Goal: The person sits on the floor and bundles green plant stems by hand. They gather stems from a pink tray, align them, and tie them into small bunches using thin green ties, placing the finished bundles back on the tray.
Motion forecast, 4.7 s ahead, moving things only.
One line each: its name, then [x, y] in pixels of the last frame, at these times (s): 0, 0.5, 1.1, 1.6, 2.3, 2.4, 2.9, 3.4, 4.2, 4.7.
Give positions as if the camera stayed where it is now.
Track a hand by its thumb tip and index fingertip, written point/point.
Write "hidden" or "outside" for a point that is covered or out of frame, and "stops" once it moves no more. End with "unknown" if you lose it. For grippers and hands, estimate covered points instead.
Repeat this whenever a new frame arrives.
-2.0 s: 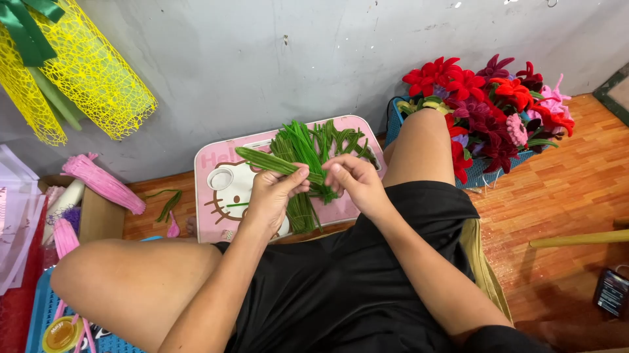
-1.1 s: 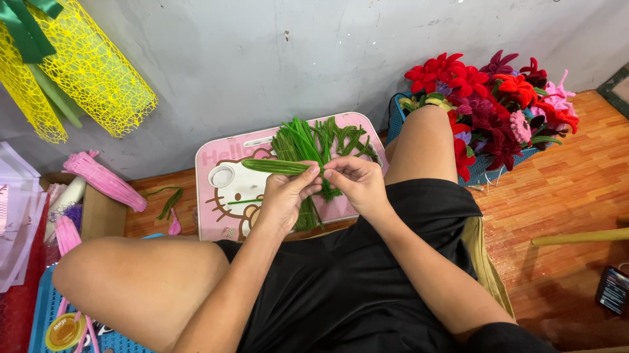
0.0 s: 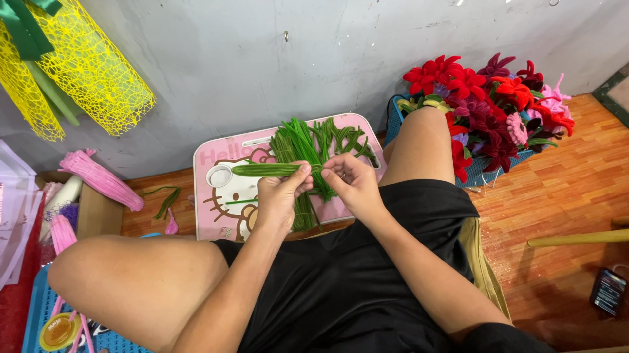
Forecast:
olive green pipe-cleaner leaf: [272, 170] [274, 172] [272, 174] [272, 173] [290, 167] [291, 169] [292, 174] [289, 170] [292, 164] [296, 166]
left hand: [308, 169]/[304, 164] [311, 169]/[306, 165] [306, 167]/[303, 163] [308, 165]/[305, 161] [328, 182]/[324, 173] [327, 185]/[324, 176] [329, 189]/[327, 180] [323, 184]/[320, 177] [324, 184]/[323, 177] [325, 179]/[325, 181]
right hand: [322, 172]/[323, 168] [319, 175]/[318, 170] [319, 174]/[320, 169] [319, 172]/[317, 172] [334, 177]/[324, 179] [333, 179]/[329, 183] [332, 181]/[334, 188] [328, 184]/[330, 190] [330, 187]/[331, 194] [334, 188]/[327, 188]

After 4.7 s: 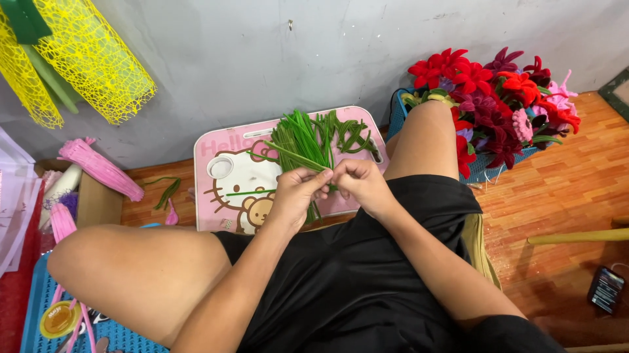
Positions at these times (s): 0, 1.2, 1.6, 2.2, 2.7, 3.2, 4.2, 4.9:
left hand: [328, 172]/[327, 175] [321, 165]/[317, 160] [320, 170]/[316, 162] [320, 165]/[319, 164] [308, 157]/[308, 151] [288, 146]/[292, 139] [267, 137]/[277, 131] [265, 141]/[275, 139]
right hand: [336, 182]/[329, 182] [333, 180]/[327, 181] [333, 180]/[326, 182] [327, 178]/[325, 183] [325, 186]/[323, 193] [326, 187]/[325, 193] [328, 182]/[330, 180] [321, 185]/[323, 176]

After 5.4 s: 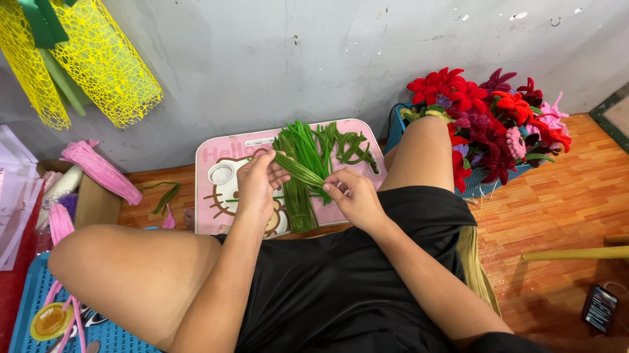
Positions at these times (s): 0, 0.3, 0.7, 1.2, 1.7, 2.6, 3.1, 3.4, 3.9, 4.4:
left hand: [271, 153]/[280, 154] [273, 155]/[281, 156] [313, 160]/[318, 174] [297, 154]/[313, 161] [289, 156]/[301, 161] [273, 149]/[287, 156] [276, 149]/[290, 151] [277, 150]/[293, 150] [285, 153]/[290, 155] [276, 151]/[282, 154]
right hand: [327, 187]/[326, 186] [328, 186]/[326, 187] [327, 187]/[327, 187] [326, 190]/[325, 192] [320, 199]/[319, 202] [319, 204]/[322, 208] [319, 206]/[322, 209] [320, 201]/[321, 205] [322, 201]/[321, 201] [322, 198]/[321, 193]

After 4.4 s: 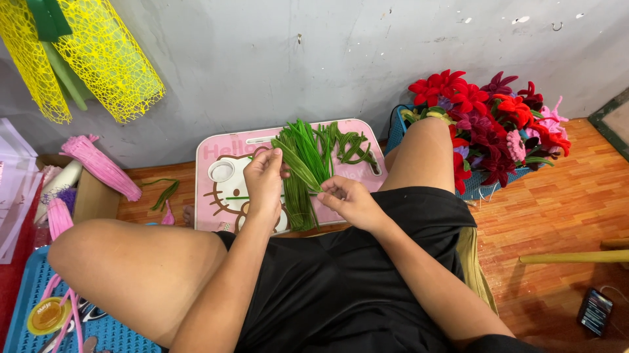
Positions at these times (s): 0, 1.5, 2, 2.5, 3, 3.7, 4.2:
olive green pipe-cleaner leaf: [298, 167] [308, 167] [306, 171] [306, 170] [303, 171] [348, 144] [347, 144]
left hand: [278, 149]/[284, 152] [296, 154]/[296, 161] [290, 154]/[289, 161] [301, 158]/[300, 164] [288, 152]/[296, 156] [284, 166]/[286, 165] [292, 203]/[293, 196]
right hand: [323, 197]/[322, 191] [338, 190]/[333, 192] [336, 192]/[331, 195] [335, 191]/[332, 194] [332, 195]/[329, 198] [351, 157]/[350, 160] [310, 207]/[308, 200]

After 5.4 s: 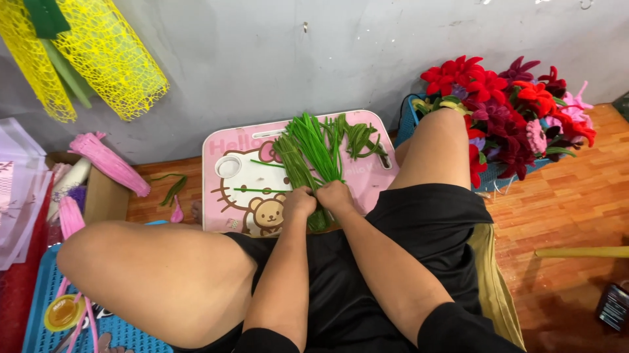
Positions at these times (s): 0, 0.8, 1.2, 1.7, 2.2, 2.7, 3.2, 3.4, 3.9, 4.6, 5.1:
single olive green pipe cleaner: hidden hidden [310, 179] [298, 195] [305, 191] [316, 181] [348, 207] [352, 207] [346, 223] [335, 228] [342, 234]
left hand: [313, 198]/[311, 194] [313, 190]/[312, 192] [306, 175]/[302, 190] [313, 188]/[309, 198] [268, 162]/[276, 157] [250, 159]/[247, 152] [346, 156]/[352, 150] [358, 161]/[361, 156] [358, 164]/[360, 160] [356, 166]/[359, 166] [353, 181]/[359, 181]
right hand: [324, 192]/[320, 196] [315, 187]/[316, 188] [319, 178]/[319, 181] [336, 181]/[336, 186] [332, 210]/[330, 209] [363, 167]/[355, 165] [368, 160]/[364, 151] [365, 161]/[361, 152] [361, 164]/[364, 155] [361, 166]/[359, 161] [358, 169]/[353, 172]

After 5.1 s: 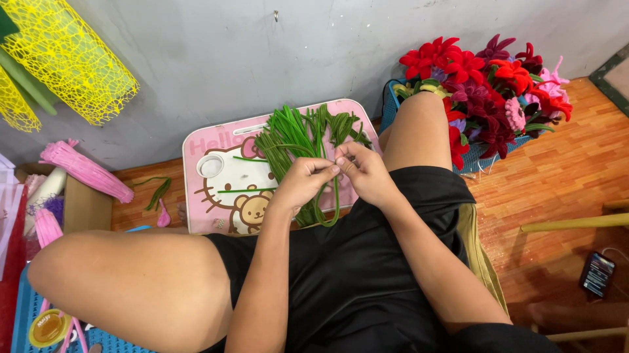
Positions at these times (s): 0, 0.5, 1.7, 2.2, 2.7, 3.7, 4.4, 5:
single olive green pipe cleaner: [328, 224] [325, 223] [296, 167] [279, 163] [274, 164] [276, 168] [272, 163] [272, 164]
left hand: [335, 170]/[341, 169] [338, 162]/[340, 164] [250, 156]/[256, 155] [243, 132]/[249, 132] [243, 129]/[249, 131] [241, 137]/[248, 136] [235, 128]/[241, 130] [234, 128]/[241, 129]
right hand: [339, 157]/[335, 161] [337, 157]/[333, 160] [312, 167]/[320, 165] [307, 167]/[300, 169] [297, 170]/[294, 183] [294, 177]/[297, 194] stops

